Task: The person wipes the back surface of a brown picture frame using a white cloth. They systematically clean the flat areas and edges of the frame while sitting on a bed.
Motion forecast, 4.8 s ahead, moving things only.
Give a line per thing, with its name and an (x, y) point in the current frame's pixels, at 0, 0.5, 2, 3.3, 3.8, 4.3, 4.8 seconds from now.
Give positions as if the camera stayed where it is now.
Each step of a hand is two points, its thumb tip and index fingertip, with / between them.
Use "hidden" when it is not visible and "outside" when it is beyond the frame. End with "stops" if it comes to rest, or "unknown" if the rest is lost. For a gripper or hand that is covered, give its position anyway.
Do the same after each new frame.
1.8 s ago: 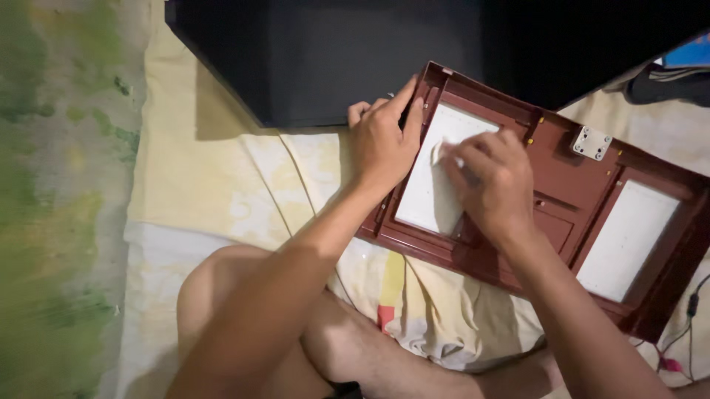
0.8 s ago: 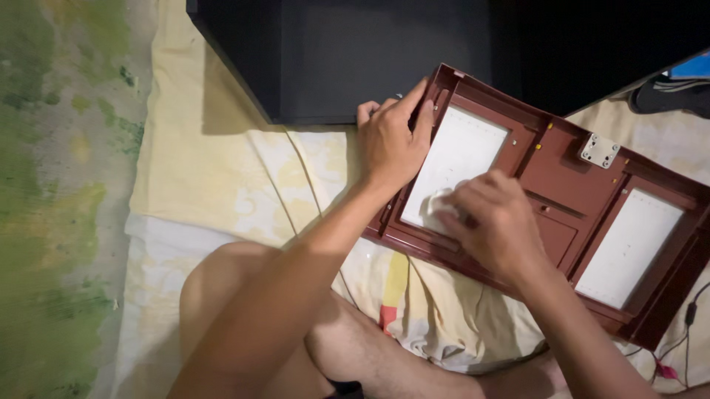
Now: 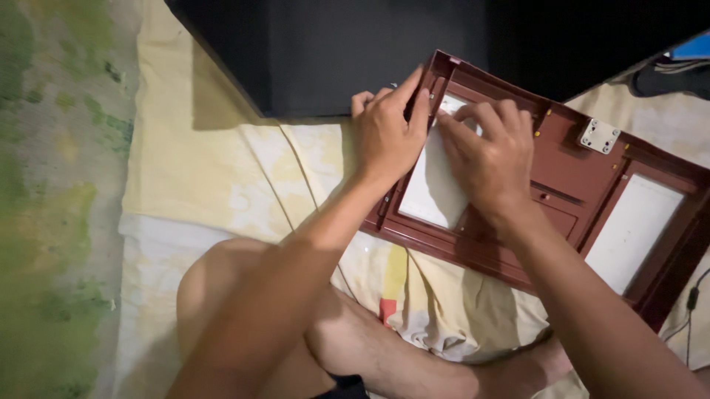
brown frame with two white panels: (545, 196) (549, 199) (558, 201) (566, 196) (572, 177) (558, 183) (558, 177)
small white cloth: (448, 113) (457, 105) (470, 109) (466, 105) (472, 97) (475, 108) (463, 100)
right hand: (445, 129)/(443, 118) (449, 110)/(461, 111) (476, 114)/(484, 121) (468, 129)/(466, 100) (464, 122)/(473, 93) (466, 143)/(476, 105) (445, 142)/(459, 93)

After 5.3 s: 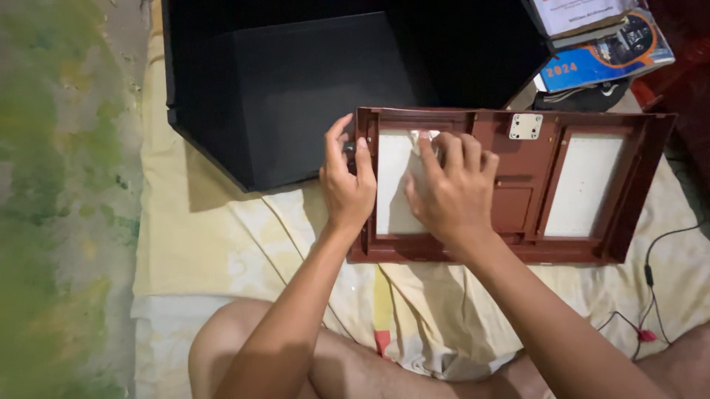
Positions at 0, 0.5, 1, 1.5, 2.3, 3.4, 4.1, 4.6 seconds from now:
small white cloth: (422, 139) (392, 139) (400, 138) (436, 139) (435, 143) (398, 146) (399, 150) (400, 139)
left hand: (362, 140)/(350, 115) (363, 142)/(351, 115) (367, 140)/(356, 110) (370, 138)/(361, 107) (372, 145)/(360, 115) (359, 151)/(354, 118) (369, 151)/(357, 115) (367, 142)/(340, 98)
right hand: (412, 176)/(425, 135) (388, 196)/(388, 150) (394, 193)/(406, 143) (413, 190)/(441, 143) (441, 159)/(443, 139) (392, 152)/(395, 140) (393, 164)/(399, 137) (395, 141)/(396, 122)

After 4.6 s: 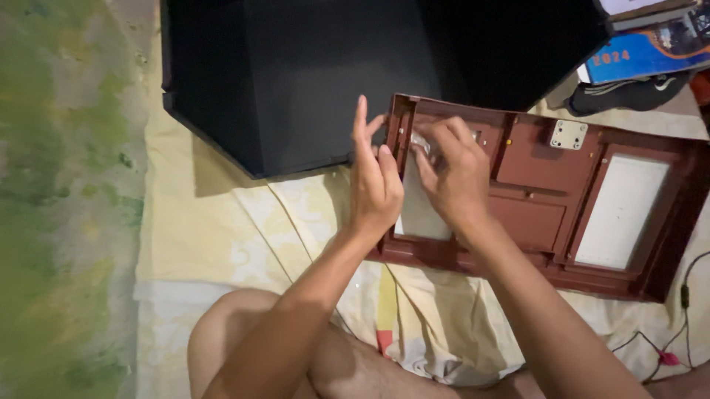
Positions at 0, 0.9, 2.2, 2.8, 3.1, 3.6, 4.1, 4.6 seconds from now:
small white cloth: (420, 145) (423, 158) (409, 230) (444, 234) (444, 236) (449, 229) (443, 230) (454, 198)
left hand: (384, 147)/(358, 99) (396, 156)/(391, 114) (393, 154)/(383, 122) (394, 153)/(384, 121) (392, 153)/(381, 124) (392, 157)/(381, 125) stops
right hand: (414, 148)/(417, 127) (419, 162)/(421, 153) (423, 235)/(417, 228) (455, 238)/(445, 238) (461, 242)/(447, 241) (468, 227)/(454, 224) (450, 231)/(450, 236) (471, 187)/(474, 186)

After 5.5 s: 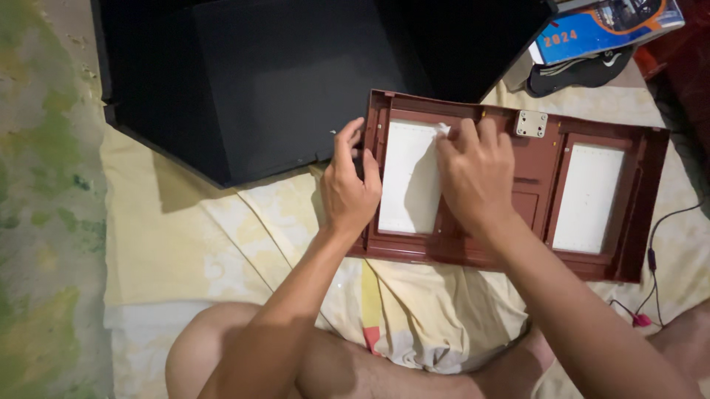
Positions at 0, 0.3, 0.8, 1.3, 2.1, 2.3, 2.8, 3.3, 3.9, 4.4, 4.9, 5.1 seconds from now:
brown frame with two white panels: (506, 185) (505, 185) (509, 187) (508, 189) (511, 188) (510, 187) (510, 192) (510, 188) (522, 192) stops
small white cloth: (443, 131) (443, 124) (442, 133) (441, 133) (433, 129) (405, 126) (453, 158) (517, 164) (505, 157) (503, 130) (509, 146) (511, 158)
left hand: (366, 151)/(356, 122) (368, 152)/(358, 121) (369, 152)/(357, 121) (367, 152)/(355, 120) (369, 153)/(361, 122) (369, 152)/(358, 116) (377, 151)/(361, 114) (374, 153)/(361, 109) (467, 213)/(459, 153) stops
right hand: (444, 146)/(445, 144) (449, 144)/(439, 133) (444, 148)/(450, 134) (439, 142)/(450, 144) (435, 129)/(449, 133) (406, 133)/(418, 135) (458, 170)/(463, 165) (519, 178)/(527, 175) (488, 205)/(498, 164) (470, 196)/(497, 140) (485, 199)/(499, 153) (484, 209)/(500, 165)

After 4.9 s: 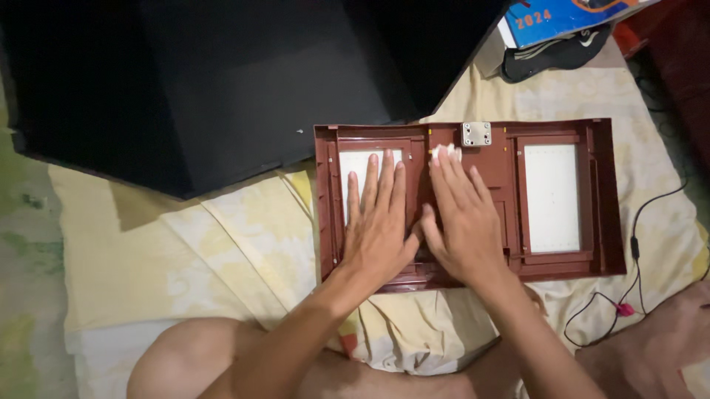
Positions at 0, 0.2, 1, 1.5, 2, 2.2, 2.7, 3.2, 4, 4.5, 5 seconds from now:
brown frame with two white panels: (466, 202) (467, 201) (467, 195) (466, 194) (463, 194) (464, 195) (469, 196) (469, 198) (468, 201) (458, 230) (449, 230)
small white cloth: (446, 153) (450, 164) (501, 152) (493, 153) (499, 122) (496, 136) (484, 151) (456, 152) (440, 151) (406, 167) (373, 163)
left hand: (421, 223)/(396, 165) (422, 220)/(397, 163) (422, 222)/(396, 162) (424, 220)/(396, 160) (423, 220)/(393, 162) (423, 222)/(393, 162) (425, 220)/(399, 162) (415, 223)/(398, 163) (420, 230)/(400, 169) (314, 185)/(304, 162) (307, 201)/(289, 158)
right hand: (429, 207)/(437, 161) (430, 217)/(440, 172) (450, 200)/(492, 155) (445, 204)/(492, 152) (460, 174)/(491, 124) (455, 189)/(485, 139) (439, 201)/(477, 153) (412, 209)/(445, 158) (427, 195)/(433, 157) (411, 182)/(415, 176) (380, 165)/(388, 164)

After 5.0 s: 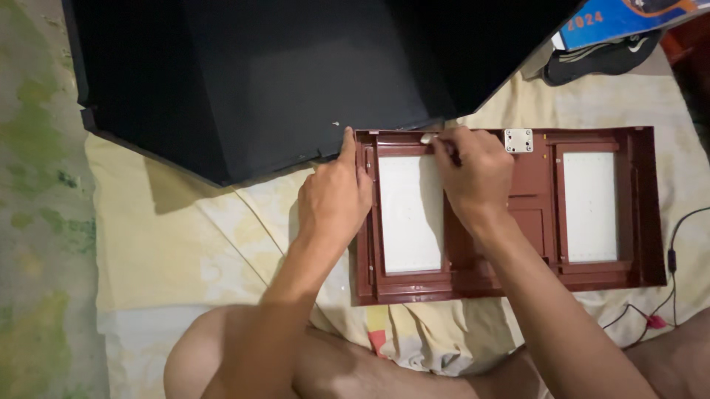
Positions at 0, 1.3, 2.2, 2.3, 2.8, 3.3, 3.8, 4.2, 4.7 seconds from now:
small white cloth: (429, 139) (445, 138) (419, 140) (410, 139) (387, 139) (385, 135) (363, 135) (356, 152) (361, 149)
right hand: (436, 142)/(445, 140) (460, 143)/(463, 143) (434, 141)/(458, 128) (423, 141)/(447, 129) (391, 141)/(398, 121) (392, 144)/(400, 141) (361, 142)/(375, 146) (362, 175)/(362, 145) (364, 166)/(365, 149)

